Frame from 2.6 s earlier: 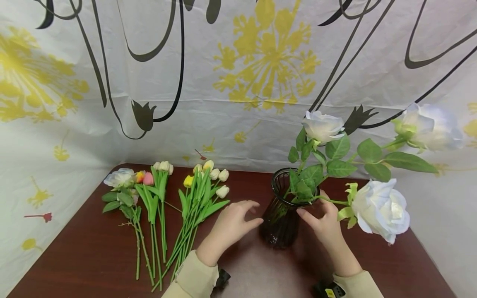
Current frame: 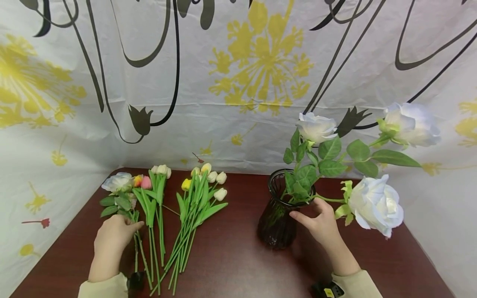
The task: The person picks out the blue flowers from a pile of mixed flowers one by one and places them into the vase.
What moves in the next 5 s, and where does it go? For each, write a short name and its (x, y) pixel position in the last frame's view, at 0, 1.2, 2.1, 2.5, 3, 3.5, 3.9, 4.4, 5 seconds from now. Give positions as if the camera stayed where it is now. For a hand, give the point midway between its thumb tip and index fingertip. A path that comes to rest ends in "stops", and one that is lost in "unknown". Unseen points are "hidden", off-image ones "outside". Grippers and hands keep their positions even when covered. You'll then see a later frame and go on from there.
pale blue rose with long leaves: (134, 218) (134, 220) (131, 209) (142, 195) (157, 188) (177, 185) (191, 185) (203, 187) (220, 188)
left hand: (140, 230) (143, 240) (141, 230) (151, 219) (166, 212) (181, 213) (192, 215) (203, 219) (221, 225)
right hand: (299, 206) (300, 201) (301, 201) (300, 202) (301, 202) (301, 201) (306, 203) (319, 201) (303, 213)

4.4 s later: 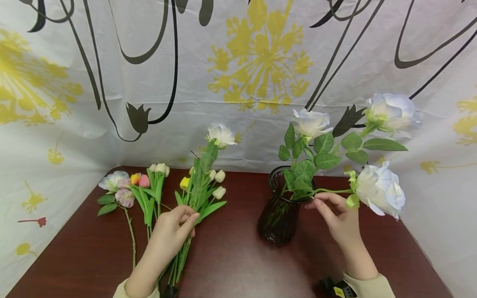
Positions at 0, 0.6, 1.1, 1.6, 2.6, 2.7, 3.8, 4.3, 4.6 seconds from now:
pale blue rose with long leaves: (202, 186) (219, 187) (239, 195) (257, 206) (270, 209) (272, 209) (306, 196) (333, 194) (350, 195)
left hand: (202, 218) (220, 224) (236, 236) (248, 247) (256, 254) (256, 253) (256, 255) (252, 249) (250, 242)
right hand: (318, 200) (302, 211) (276, 222) (262, 230) (263, 233) (264, 232) (292, 217) (309, 211) (323, 205)

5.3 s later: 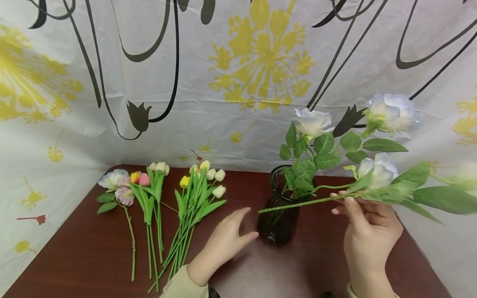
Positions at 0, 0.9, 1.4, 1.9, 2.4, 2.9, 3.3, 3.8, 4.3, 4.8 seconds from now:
pale blue rose with long leaves: (376, 194) (399, 191) (406, 194) (406, 195) (399, 196) (396, 196) (387, 196) (376, 195) (365, 194) (353, 191)
left hand: (258, 220) (276, 212) stops
right hand: (354, 196) (378, 189) (389, 189) (388, 189) (380, 187) (377, 187) (370, 187) (359, 188) (345, 190) (328, 194)

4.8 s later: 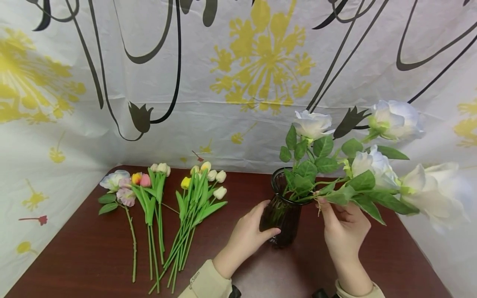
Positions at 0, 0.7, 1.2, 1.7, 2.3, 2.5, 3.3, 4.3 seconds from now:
pale blue rose with long leaves: (354, 192) (350, 190) (345, 188) stops
right hand: (329, 195) (321, 196) (321, 197) (320, 196) (311, 198) (308, 196) (300, 210) (299, 208)

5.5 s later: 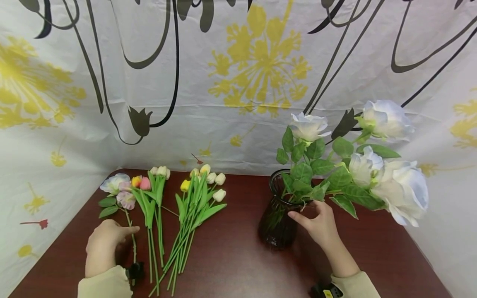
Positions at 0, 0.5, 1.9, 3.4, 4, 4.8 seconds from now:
pale blue rose with rounded leaves: (127, 214) (128, 214) (132, 199) (151, 174) (175, 171) (206, 171)
left hand: (138, 234) (142, 237) (142, 225) (164, 203) (181, 206) (208, 215)

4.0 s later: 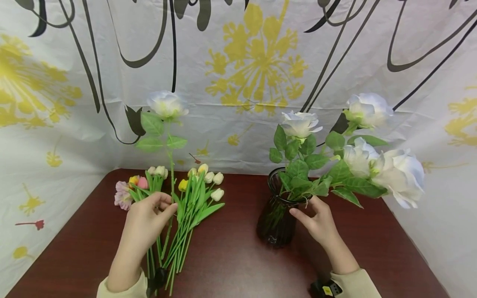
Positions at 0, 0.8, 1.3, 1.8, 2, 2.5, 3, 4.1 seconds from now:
pale blue rose with rounded leaves: (172, 170) (204, 169) (223, 172) (237, 177) (243, 181) (263, 196) (277, 202) (291, 207)
left hand: (178, 205) (206, 214) (218, 221) (229, 227) (233, 230) (249, 241) (259, 248) (264, 253)
right hand: (297, 205) (299, 205) (309, 205) (312, 208) (309, 211) (290, 218) (279, 224) (282, 227)

